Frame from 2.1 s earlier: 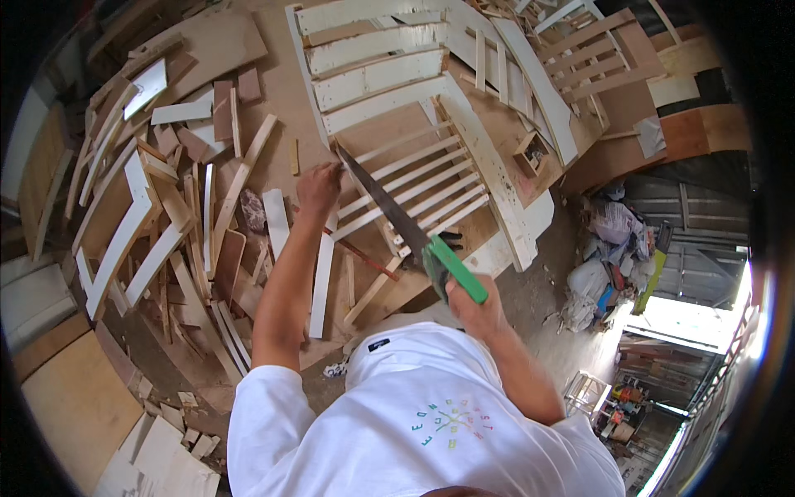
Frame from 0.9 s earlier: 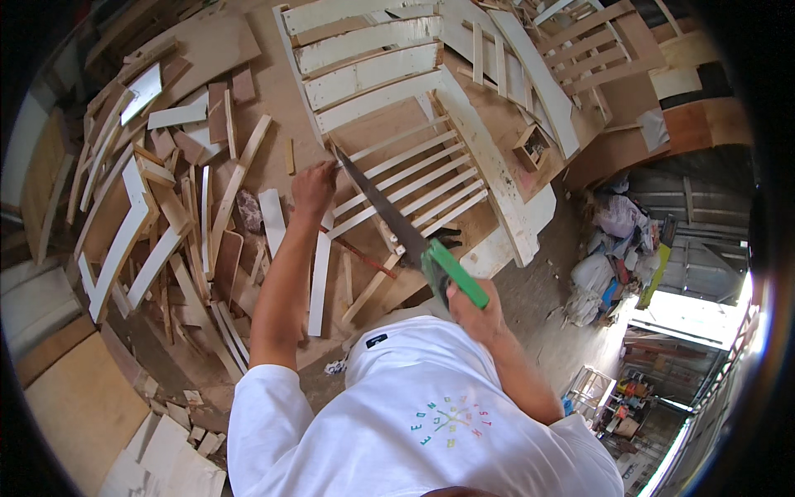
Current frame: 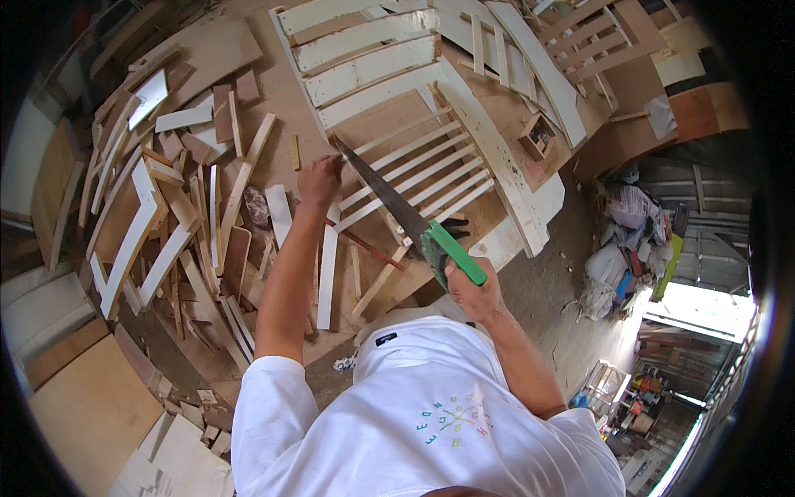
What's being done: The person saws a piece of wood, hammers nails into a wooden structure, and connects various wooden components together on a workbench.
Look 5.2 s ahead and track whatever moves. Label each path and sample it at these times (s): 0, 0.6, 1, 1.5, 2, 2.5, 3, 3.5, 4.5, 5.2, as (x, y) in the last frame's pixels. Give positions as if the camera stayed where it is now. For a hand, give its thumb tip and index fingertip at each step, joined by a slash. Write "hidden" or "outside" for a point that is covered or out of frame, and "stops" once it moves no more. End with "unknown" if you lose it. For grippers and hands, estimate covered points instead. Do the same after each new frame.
hand saw with green handle: (412, 224) (414, 229) (414, 223) (413, 225) (411, 231) (418, 226) (426, 235) (453, 226) (447, 252) (450, 245)
wooden frame with narrow white slats: (414, 174) (417, 173) (416, 171) (417, 171) (416, 172) (419, 171) (420, 171) (422, 181) (428, 183) (429, 183)
short wooden slat offcut: hidden hidden hidden hidden hidden (342, 163) (338, 165) (299, 200) stops
short wooden slat offcut: (353, 198) (353, 198) (353, 198) (353, 198) (353, 198) (353, 198) (353, 198) (353, 198) (368, 202) (369, 203)
left hand: (343, 165)/(342, 161) (344, 166)/(343, 161) (344, 166)/(343, 161) (343, 164)/(342, 158) (342, 165)/(341, 159) (344, 171)/(343, 167) (337, 178)/(335, 169) (341, 215)/(334, 202) (367, 210)/(360, 200) (367, 210)/(364, 201)
right hand: (450, 276)/(456, 292) (448, 279)/(452, 291) (449, 271)/(455, 287) (446, 275)/(453, 289) (446, 280)/(452, 292) (453, 281)/(460, 296) (463, 287)/(470, 301) (495, 297)/(495, 307) (493, 300)/(495, 310) (493, 282)/(503, 307)

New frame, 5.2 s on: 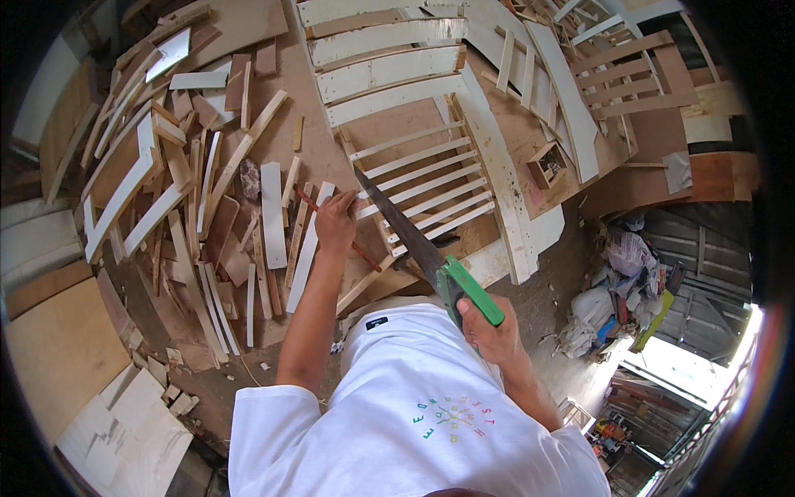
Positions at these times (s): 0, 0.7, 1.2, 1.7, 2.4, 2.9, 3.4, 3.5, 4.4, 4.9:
hand saw with green handle: (427, 253) (432, 259) (419, 248) (417, 250) (431, 259) (416, 246) (418, 239) (409, 249) (418, 251) (409, 245)
wooden frame with narrow white slats: (425, 186) (422, 185) (425, 181) (426, 181) (422, 183) (420, 179) (420, 176) stops
right hand: (463, 300)/(469, 327) (469, 304)/(480, 331) (458, 301)/(465, 324) (455, 297)/(462, 315) (463, 304)/(469, 322) (446, 294)/(457, 312) (447, 301)/(455, 319) (441, 300)/(450, 318) (446, 304)/(454, 321) (447, 304)/(450, 320)

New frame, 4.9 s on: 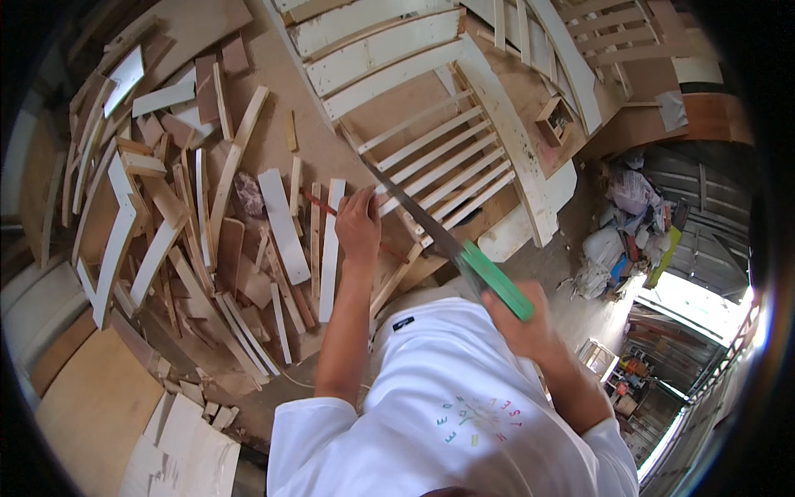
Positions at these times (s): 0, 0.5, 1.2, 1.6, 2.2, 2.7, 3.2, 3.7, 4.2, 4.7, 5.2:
hand saw with green handle: (447, 245) (442, 240) (466, 264) (494, 291) (498, 215) (501, 215) (524, 128) (514, 114) (513, 101) stops
short wooden slat offcut: (379, 190) (377, 190) (373, 190) (360, 265) stops
left hand: (373, 197)/(370, 189) (371, 199)/(370, 189) (368, 197)/(367, 187) (342, 161)/(340, 170) (338, 165)/(340, 177) (339, 162)/(341, 184) (346, 155)/(345, 168) (349, 153)/(344, 158) (342, 150)/(341, 155) (341, 177)/(334, 173) (343, 154)/(337, 158)
right hand: (498, 303)/(501, 316) (487, 297)/(498, 312) (499, 321)/(505, 333) (522, 347)/(525, 355) (533, 295)/(538, 302) (507, 273)/(512, 274) (504, 171)/(512, 178) (503, 151)/(511, 154) (516, 163)/(527, 152) (449, 249)/(449, 230) (465, 255)/(462, 241)

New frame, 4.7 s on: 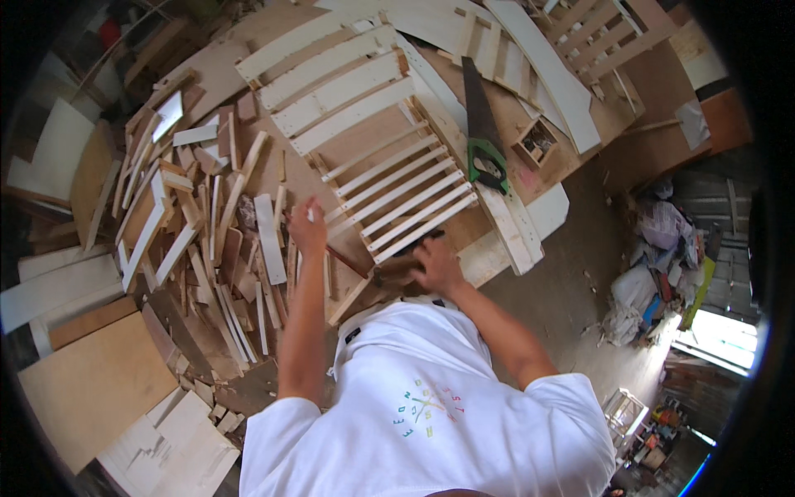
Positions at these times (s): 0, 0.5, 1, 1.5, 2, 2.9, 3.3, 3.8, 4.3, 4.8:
claw hammer with wooden handle: hidden (399, 258) (346, 173) (347, 167) (347, 164) (345, 177) (351, 164) (434, 152) (481, 158) (469, 153)
wooden frame with narrow white slats: (399, 190) (399, 190) (395, 194) (395, 192) (396, 191) (393, 195) (394, 192) (400, 190) (418, 189) (398, 177)
left hand: (314, 204)/(311, 201) (318, 186)/(316, 189) (323, 181)/(329, 186) (326, 180)/(329, 185) (326, 180)/(329, 184) (327, 181)/(330, 185) (326, 180)/(330, 185) (313, 206)/(318, 206) (371, 248)/(356, 244) (351, 218)/(331, 218)
right hand: (417, 273)/(417, 254) (409, 271)/(409, 258) (362, 182)/(341, 162) (360, 181)/(340, 161) (361, 180)/(339, 162) (362, 184)/(343, 164) (356, 186)/(338, 168) (434, 167)/(441, 156) (472, 166)/(484, 167) (454, 161)/(464, 163)

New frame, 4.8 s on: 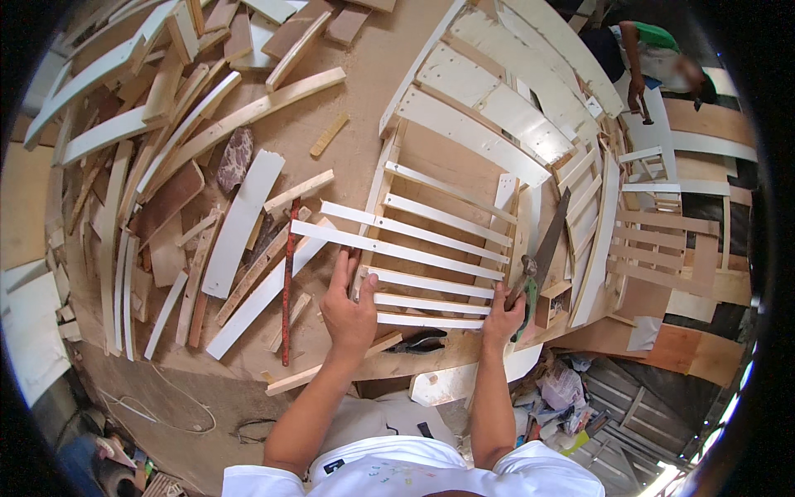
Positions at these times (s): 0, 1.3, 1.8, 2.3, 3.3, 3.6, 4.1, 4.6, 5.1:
claw hammer with wooden handle: (518, 287) (435, 176) (451, 177) (441, 181) (460, 243) (430, 145) (420, 155) (406, 341) (340, 317)
left hand: (373, 277)/(342, 252) (376, 163)/(367, 169) (378, 164)/(369, 166) (378, 163)/(369, 167) (380, 160)/(368, 162) (388, 164)/(378, 164) (388, 169)/(380, 170) (320, 283)/(322, 267) (310, 371)/(310, 341)
right hand: (501, 284)/(503, 289) (444, 191)/(451, 198) (438, 196)/(449, 199) (431, 197)/(442, 199) (448, 255)/(446, 263) (416, 174)/(431, 172) (410, 177)/(424, 176) (381, 342)/(389, 346) (348, 325)/(350, 307)

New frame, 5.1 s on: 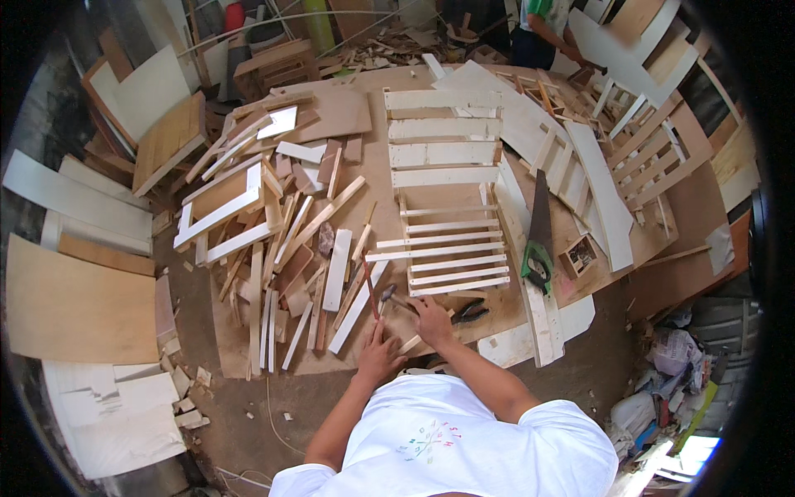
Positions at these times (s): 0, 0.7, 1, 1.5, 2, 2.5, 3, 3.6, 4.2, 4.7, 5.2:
hand saw with green handle: (539, 236) (539, 236) (539, 236) (539, 236) (539, 236) (539, 236) (543, 250) (433, 295) (422, 298) (420, 284) (414, 285)
left hand: (401, 361)/(396, 337) (371, 361)/(365, 344) (360, 361)/(356, 343) (386, 354)/(384, 339) (391, 352)/(392, 343) (389, 329)/(386, 321) (371, 248)/(368, 244) (397, 245)/(390, 249) (400, 238)/(395, 252) stops
right hand: (415, 315)/(413, 303) (423, 326)/(421, 310) (416, 321)/(413, 305) (433, 343)/(431, 329) (435, 326)/(432, 315) (508, 304)/(511, 289) (537, 284)/(543, 280) (462, 349)/(461, 362) (451, 355)/(451, 372) (454, 340)/(450, 358) (438, 339)/(441, 352)

